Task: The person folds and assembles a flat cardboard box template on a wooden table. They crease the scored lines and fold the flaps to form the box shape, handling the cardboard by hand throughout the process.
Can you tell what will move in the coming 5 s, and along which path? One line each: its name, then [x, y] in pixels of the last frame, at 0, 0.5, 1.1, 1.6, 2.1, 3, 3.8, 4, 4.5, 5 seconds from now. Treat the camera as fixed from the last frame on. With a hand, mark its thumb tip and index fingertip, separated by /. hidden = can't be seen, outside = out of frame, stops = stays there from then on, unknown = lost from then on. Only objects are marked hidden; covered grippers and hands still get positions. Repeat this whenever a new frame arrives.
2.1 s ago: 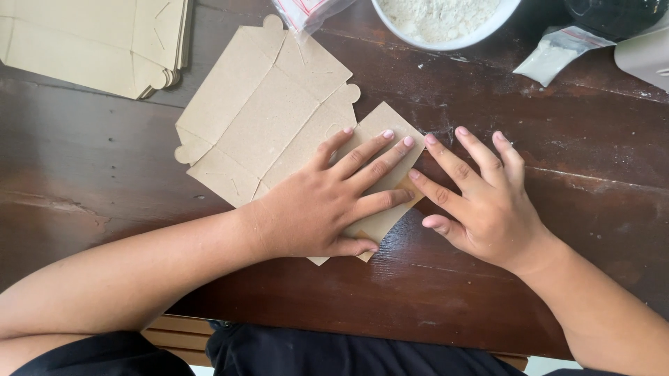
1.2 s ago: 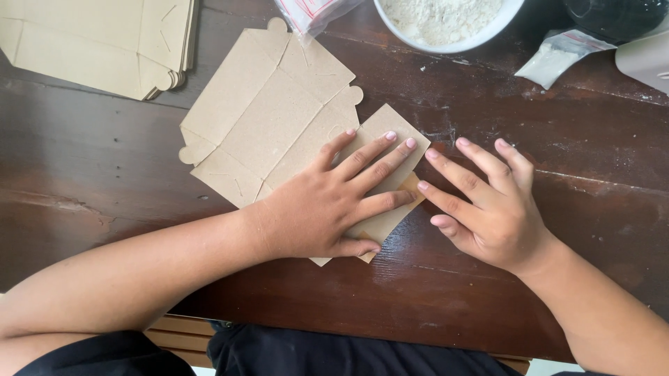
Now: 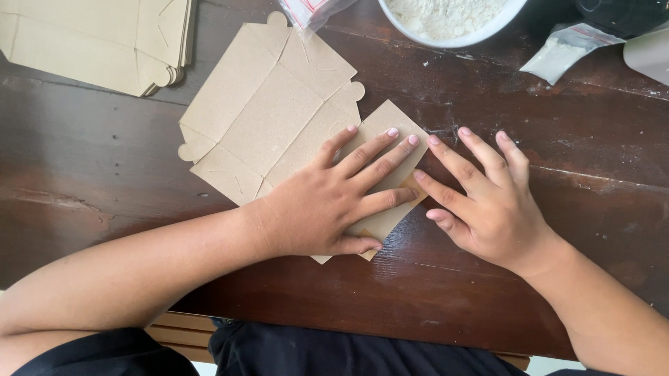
left hand: [383, 249]/[414, 185] [384, 250]/[413, 184] [384, 250]/[411, 186] [385, 251]/[411, 185] [382, 250]/[411, 185] [359, 269]/[404, 207] [359, 266]/[398, 203] [357, 268]/[396, 204] [356, 266]/[401, 204] [358, 269]/[394, 205]
right hand: [432, 213]/[416, 179] [431, 218]/[417, 176] [429, 222]/[414, 173] [426, 223]/[415, 174] [431, 214]/[415, 175] [425, 215]/[417, 204] [421, 207]/[426, 215] [415, 194]/[418, 205] [407, 199]/[427, 194] [418, 217]/[436, 203]

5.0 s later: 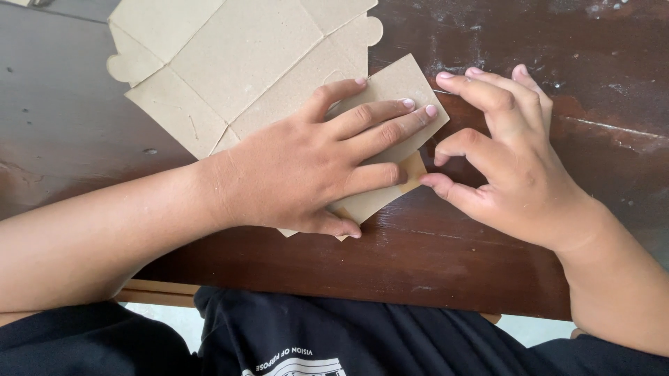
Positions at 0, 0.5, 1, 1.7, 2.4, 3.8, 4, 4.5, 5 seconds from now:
left hand: [348, 240]/[395, 167] [350, 239]/[396, 169] [352, 240]/[402, 169] [353, 238]/[408, 163] [355, 243]/[412, 163] [353, 243]/[409, 162] [356, 245]/[392, 168] [349, 241]/[414, 159] [346, 239]/[399, 159]
right hand: [422, 179]/[446, 164] [416, 174]/[446, 157] [408, 161]/[444, 149] [408, 161]/[445, 148] [411, 163]/[450, 150] [415, 170]/[458, 150] [420, 180]/[459, 151] [410, 167]/[453, 154] [405, 151]/[456, 156]

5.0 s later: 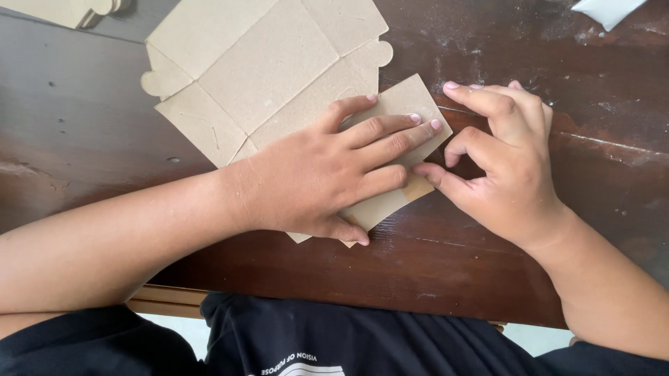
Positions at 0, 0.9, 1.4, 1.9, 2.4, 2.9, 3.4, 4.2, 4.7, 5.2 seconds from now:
flat brown cardboard box template: [305, 114] [305, 113] [308, 113] [308, 113] [307, 113] [306, 113] [301, 112] [287, 131] [290, 131] [294, 118]
left hand: [355, 246]/[406, 170] [354, 245]/[406, 168] [356, 248]/[399, 173] [357, 247]/[414, 171] [357, 247]/[404, 172] [358, 248]/[409, 172] [360, 250]/[405, 177] [357, 250]/[384, 184] [358, 260]/[385, 198] [359, 249]/[388, 185]
right hand: [411, 163]/[458, 168] [410, 165]/[461, 174] [420, 183]/[465, 179] [416, 179]/[463, 178] [420, 168]/[470, 180] [417, 173]/[437, 140] [399, 191]/[449, 75] [389, 175]/[420, 28] [386, 212]/[418, 108] [394, 207]/[410, 114]

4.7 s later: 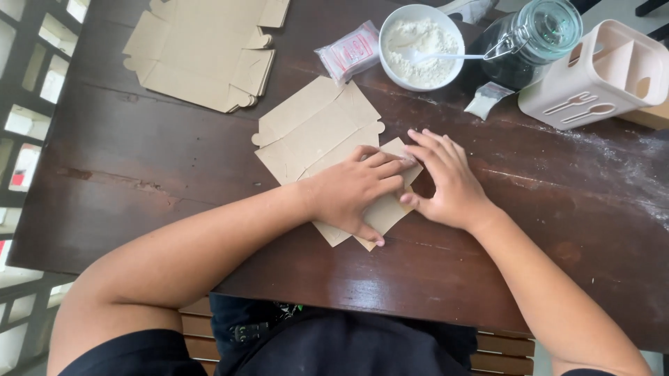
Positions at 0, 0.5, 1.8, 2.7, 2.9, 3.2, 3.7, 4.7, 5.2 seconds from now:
left hand: [381, 244]/[394, 195] [380, 239]/[394, 190] [381, 244]/[402, 184] [378, 245]/[398, 184] [378, 246]/[402, 184] [371, 253]/[396, 188] [372, 252]/[404, 186] [389, 236]/[402, 190] [394, 202]/[393, 198]
right hand: [396, 206]/[405, 148] [400, 206]/[400, 153] [405, 197]/[409, 153] [406, 183]/[406, 156] [407, 193]/[405, 155] [412, 202]/[404, 157] [406, 194]/[403, 158] [405, 205]/[407, 163] [410, 197]/[413, 195]

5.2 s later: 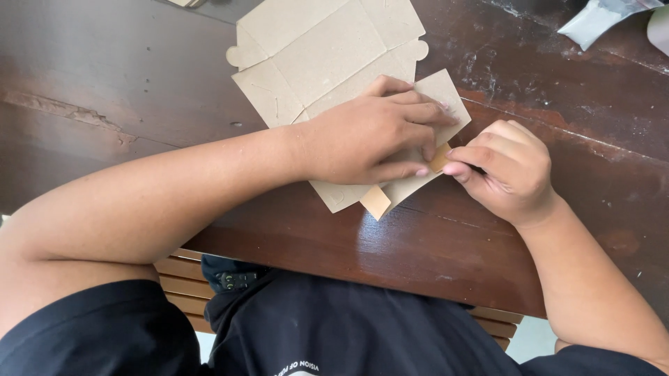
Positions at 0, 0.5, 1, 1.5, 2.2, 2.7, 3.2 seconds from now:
left hand: [425, 173]/[424, 166] [370, 227]/[421, 164] [376, 220]/[455, 133] [376, 219]/[439, 142] [401, 225]/[438, 151] [401, 230]/[449, 155] [405, 225]/[452, 149]
right hand: [449, 167]/[453, 161] [450, 164]/[450, 157] [456, 162]/[450, 154] [442, 185]/[445, 149] [447, 188]/[449, 158] [454, 195]/[449, 167] [447, 184]/[449, 156]

